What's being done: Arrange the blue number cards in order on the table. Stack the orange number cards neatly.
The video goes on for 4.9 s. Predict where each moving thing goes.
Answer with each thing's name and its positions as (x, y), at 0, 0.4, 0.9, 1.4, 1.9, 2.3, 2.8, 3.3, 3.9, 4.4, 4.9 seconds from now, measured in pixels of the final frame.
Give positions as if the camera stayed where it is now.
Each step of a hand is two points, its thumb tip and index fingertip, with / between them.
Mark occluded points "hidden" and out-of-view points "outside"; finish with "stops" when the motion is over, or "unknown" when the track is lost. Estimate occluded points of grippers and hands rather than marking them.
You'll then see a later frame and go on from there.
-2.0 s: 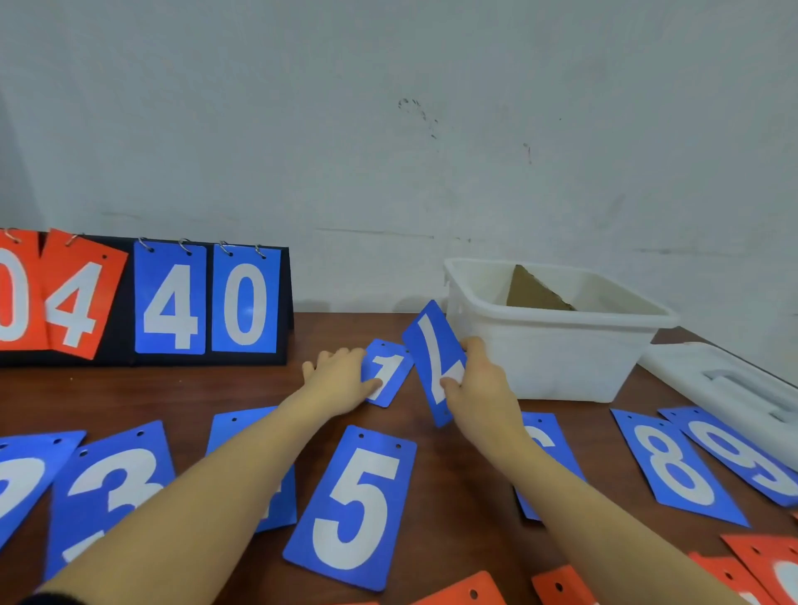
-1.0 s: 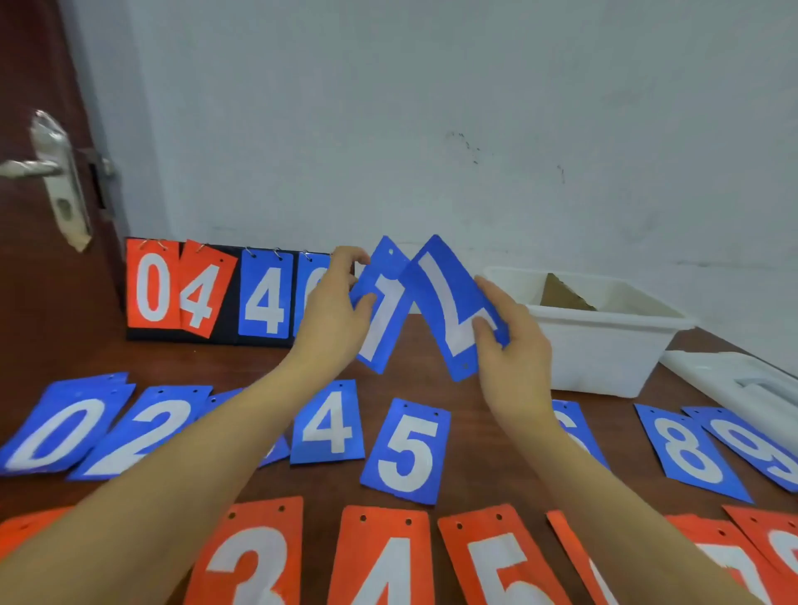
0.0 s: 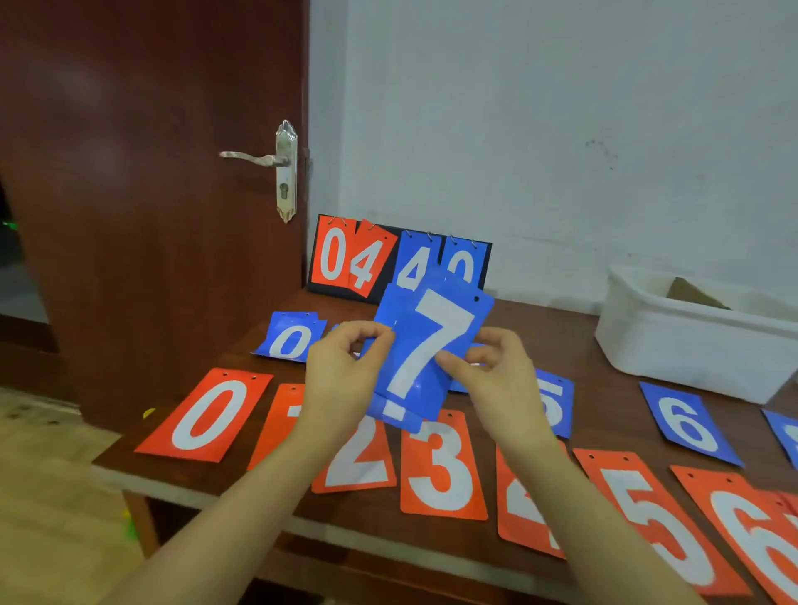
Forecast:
blue number 1 card: (388, 337) (320, 313) (334, 317) (349, 350) stops
blue number 7 card: (430, 343) (380, 319) (392, 343) (413, 319) (564, 333) (732, 395) (712, 432) (714, 423) stops
blue number 3 card: (433, 359) (433, 359) (433, 359) (433, 359) (433, 359) (433, 359) (433, 359) (433, 359) (459, 356) (444, 374) (444, 374)
blue number 4 card: (487, 369) (487, 369) (487, 369) (487, 369) (487, 369) (487, 369) (487, 369) (487, 369) (508, 376) (501, 377) (501, 377)
blue number 5 card: (551, 403) (551, 403) (551, 403) (551, 403) (551, 403) (551, 403) (551, 403) (567, 393) (558, 390) (566, 398) (566, 398)
orange number 0 card: (208, 414) (208, 414) (208, 414) (208, 414) (208, 414) (208, 414) (208, 414) (208, 414) (208, 414) (224, 408) (171, 430)
left hand: (388, 330)/(392, 329) (304, 313)/(305, 292) (322, 309)/(323, 292) (359, 306)/(353, 286) (546, 317)/(530, 276) (672, 415)/(673, 401) (652, 426)/(640, 405) (580, 393)/(572, 377) (515, 383)/(510, 364) (239, 393)/(230, 377) (184, 430)/(161, 392)
right hand: (439, 350)/(468, 330) (390, 314)/(391, 332) (404, 334)/(408, 339) (425, 315)/(425, 330) (591, 342)/(613, 312) (772, 411)/(756, 396) (759, 440)/(738, 421) (642, 404)/(624, 396) (557, 391)/(557, 384) (264, 432)/(270, 425) (176, 493)/(180, 443)

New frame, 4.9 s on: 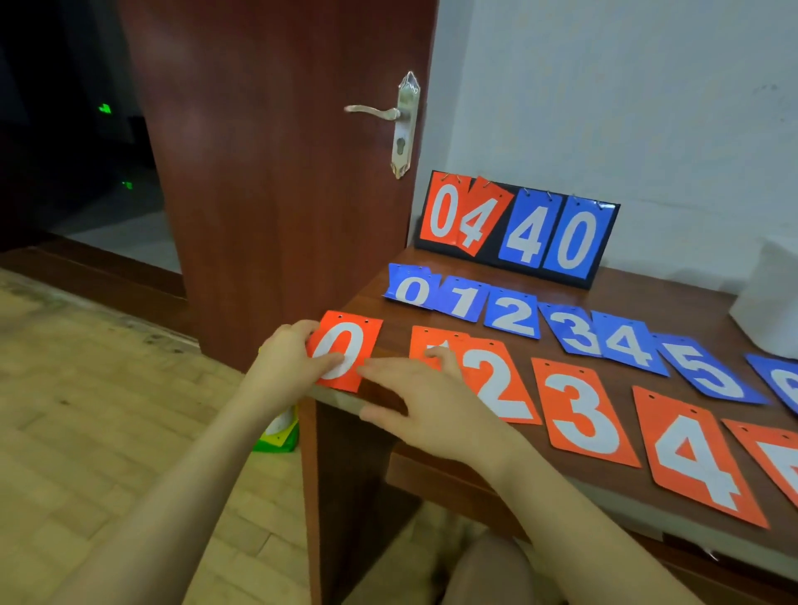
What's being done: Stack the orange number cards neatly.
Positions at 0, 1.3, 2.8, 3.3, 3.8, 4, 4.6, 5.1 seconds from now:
orange number 0 card: (339, 351) (377, 315) hidden hidden hidden hidden hidden hidden
orange number 1 card: (434, 352) (411, 369) hidden hidden hidden hidden hidden hidden
orange number 2 card: (496, 380) (476, 387) (516, 352) hidden hidden hidden hidden hidden
orange number 3 card: (582, 412) (582, 412) (635, 353) (593, 375) (590, 368) (582, 356) (557, 381) (603, 431)
orange number 4 card: (696, 454) (696, 454) (696, 454) (676, 445) (615, 450) (611, 444) (637, 447) (688, 417)
left hand: (342, 353)/(318, 321) (390, 342)/(382, 312) (504, 333)/(492, 313) (595, 354)/(563, 305) (587, 353)/(601, 335) (577, 343)/(583, 320) (552, 366)/(553, 346) (595, 410)/(592, 390)
right hand: (359, 399)/(353, 361) (469, 434)/(467, 380) (696, 372)/(667, 353) (680, 420)/(683, 396) (651, 447)/(699, 441) (637, 441)/(690, 445) (635, 495)/(629, 430) (779, 461)/(736, 449)

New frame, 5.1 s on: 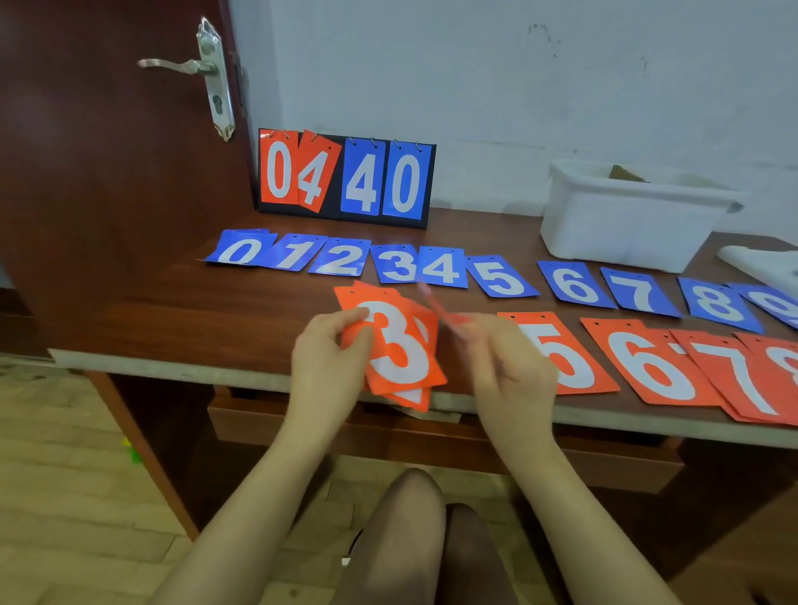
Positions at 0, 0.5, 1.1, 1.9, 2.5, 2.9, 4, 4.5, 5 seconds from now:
orange number 4 card: (446, 312) (483, 334) hidden hidden hidden hidden hidden hidden hidden
orange number 5 card: (564, 354) (547, 350) (488, 334) (505, 330) hidden hidden hidden hidden hidden
orange number 6 card: (646, 363) (646, 363) (646, 363) (582, 357) (531, 326) (571, 341) (525, 362) hidden hidden
orange number 7 cards: (736, 375) (736, 375) (736, 375) (736, 375) (736, 375) (703, 362) (564, 346) (588, 344) (613, 355)
orange number 8 card: (779, 364) (779, 364) (779, 364) (779, 364) (779, 364) (779, 364) (779, 364) (779, 364) (694, 368)
left hand: (364, 320)/(365, 304) (441, 310)/(431, 265) (465, 303)/(455, 289) (491, 299)/(476, 272) (511, 294)/(495, 279) (555, 306)/(533, 277) (510, 328)/(491, 300) (582, 316)/(559, 273) (610, 324)/(591, 290)
right hand: (469, 323)/(455, 324) (541, 388)/(539, 350) (509, 357)/(487, 342) (590, 404)/(570, 358) (541, 343)/(526, 340) (677, 359)/(690, 354) (572, 337)/(603, 352) (710, 336)/(721, 329) (723, 410)/(712, 360)

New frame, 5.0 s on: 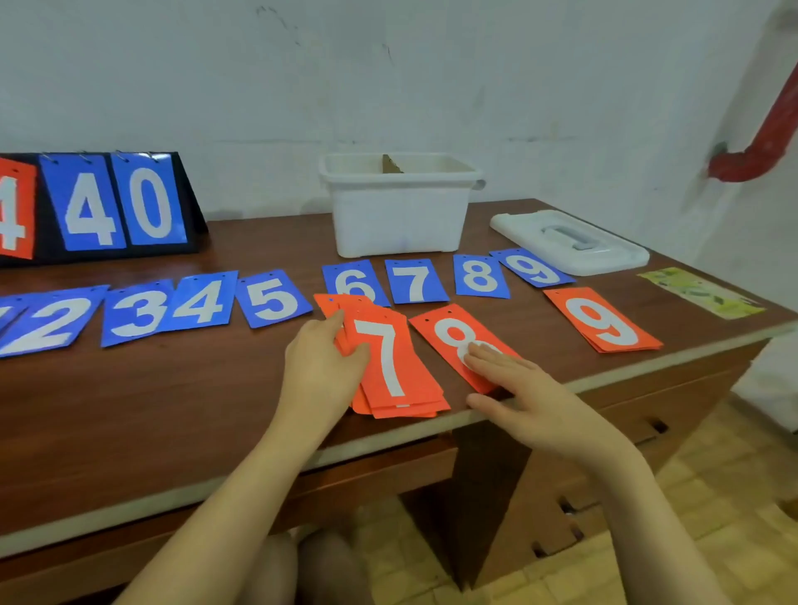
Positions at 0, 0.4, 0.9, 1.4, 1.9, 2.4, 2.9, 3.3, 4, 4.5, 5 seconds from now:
orange number 8 card: (463, 346) (453, 353) (467, 318) (411, 344) (403, 333) (404, 334) (350, 307) hidden hidden hidden hidden
orange number 9 cards: (601, 319) (601, 319) (601, 319) (601, 319) (501, 329) (486, 339) (430, 286) (298, 312) (266, 361) (259, 354) outside
left hand: (361, 335)/(343, 301) (361, 336)/(347, 320) (354, 341)/(331, 306) (391, 327)/(364, 276) (384, 313)/(356, 267) (383, 314)/(361, 271) (326, 289)/(290, 242) (283, 297)/(235, 227) (241, 331)/(219, 319) (194, 314)/(187, 316) outside
right hand: (463, 396)/(456, 345) (457, 408)/(445, 361) (487, 353)/(485, 318) (475, 338)/(461, 327) (480, 335)/(481, 347) (473, 327)/(539, 317) (456, 284)/(475, 262) (328, 296)/(354, 274) (320, 301)/(319, 308) (299, 319)/(312, 300) outside

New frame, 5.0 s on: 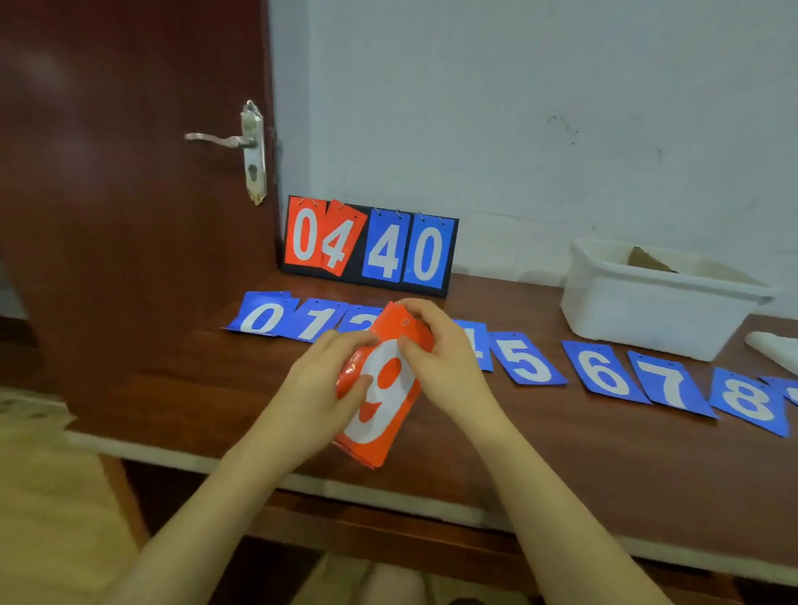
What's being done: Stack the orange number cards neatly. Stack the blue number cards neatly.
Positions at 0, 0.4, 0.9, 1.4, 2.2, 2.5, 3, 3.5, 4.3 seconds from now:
blue number 1 card: (314, 321) (314, 321) (314, 321) (314, 321) hidden hidden (311, 332) (290, 268) (297, 294)
blue number 0 cards: (262, 314) (262, 314) (263, 314) (259, 328) (282, 285) (294, 297) (252, 301) (243, 292) hidden
orange number 9 cards: (378, 389) (317, 410) (322, 405) stops
left hand: (372, 373)/(382, 332) (308, 393)/(300, 370) (239, 315)/(231, 311) (250, 313)/(234, 293) (258, 268)/(242, 236) (268, 281)/(266, 256) (237, 279)/(237, 261) (230, 264)/(230, 248) (285, 276)/(274, 259)
right hand: (400, 332)/(390, 300) (320, 367)/(313, 345) (261, 334)/(266, 317) (264, 315)/(264, 306) (289, 260)/(288, 257) (315, 271)/(310, 275) (299, 319)/(338, 309) (303, 255)/(310, 246) (353, 326)/(390, 319)

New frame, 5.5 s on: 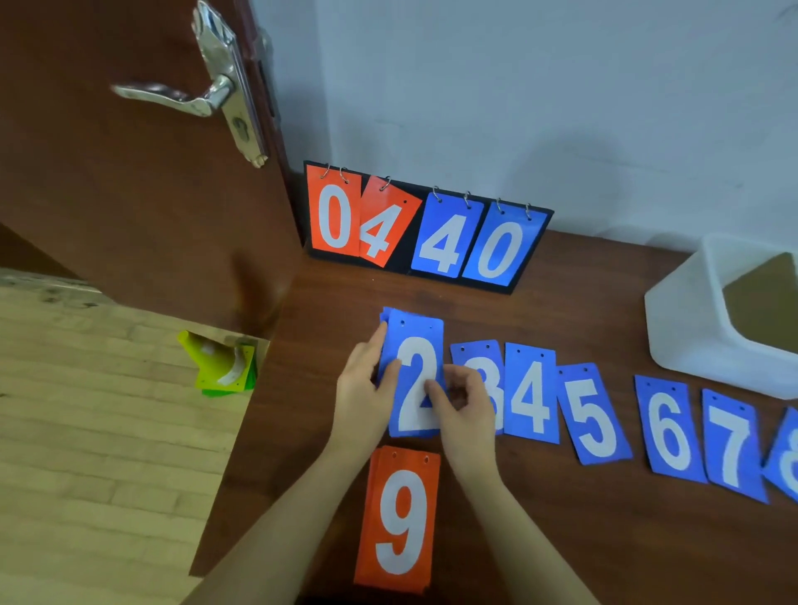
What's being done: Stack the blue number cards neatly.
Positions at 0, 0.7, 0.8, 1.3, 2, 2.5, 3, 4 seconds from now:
blue number 2 card: (414, 375) (405, 368) (403, 368) (429, 349) hidden hidden hidden hidden
blue number 3 card: (480, 380) (456, 390) (453, 388) (480, 340) (487, 361) (470, 375) (486, 368) hidden
blue number 4 card: (531, 393) (531, 393) (531, 393) (531, 393) (524, 387) (511, 393) (525, 371) (547, 395)
blue number 5 card: (591, 414) (591, 414) (591, 414) (591, 414) (591, 414) (591, 414) (591, 414) (606, 385)
left hand: (395, 357)/(378, 322) (386, 352)/(364, 328) (385, 353)/(362, 328) (420, 335)/(399, 305) (473, 337)/(453, 307) (459, 353)/(437, 326) (488, 350)/(468, 324) (538, 370)/(520, 344)
right hand: (430, 379)/(442, 366) (456, 383)/(483, 358) (453, 382)/(478, 361) (496, 327)/(513, 323) (524, 401)/(568, 393) (513, 399)/(546, 388) (553, 378)/(564, 371) (621, 385)/(637, 380)

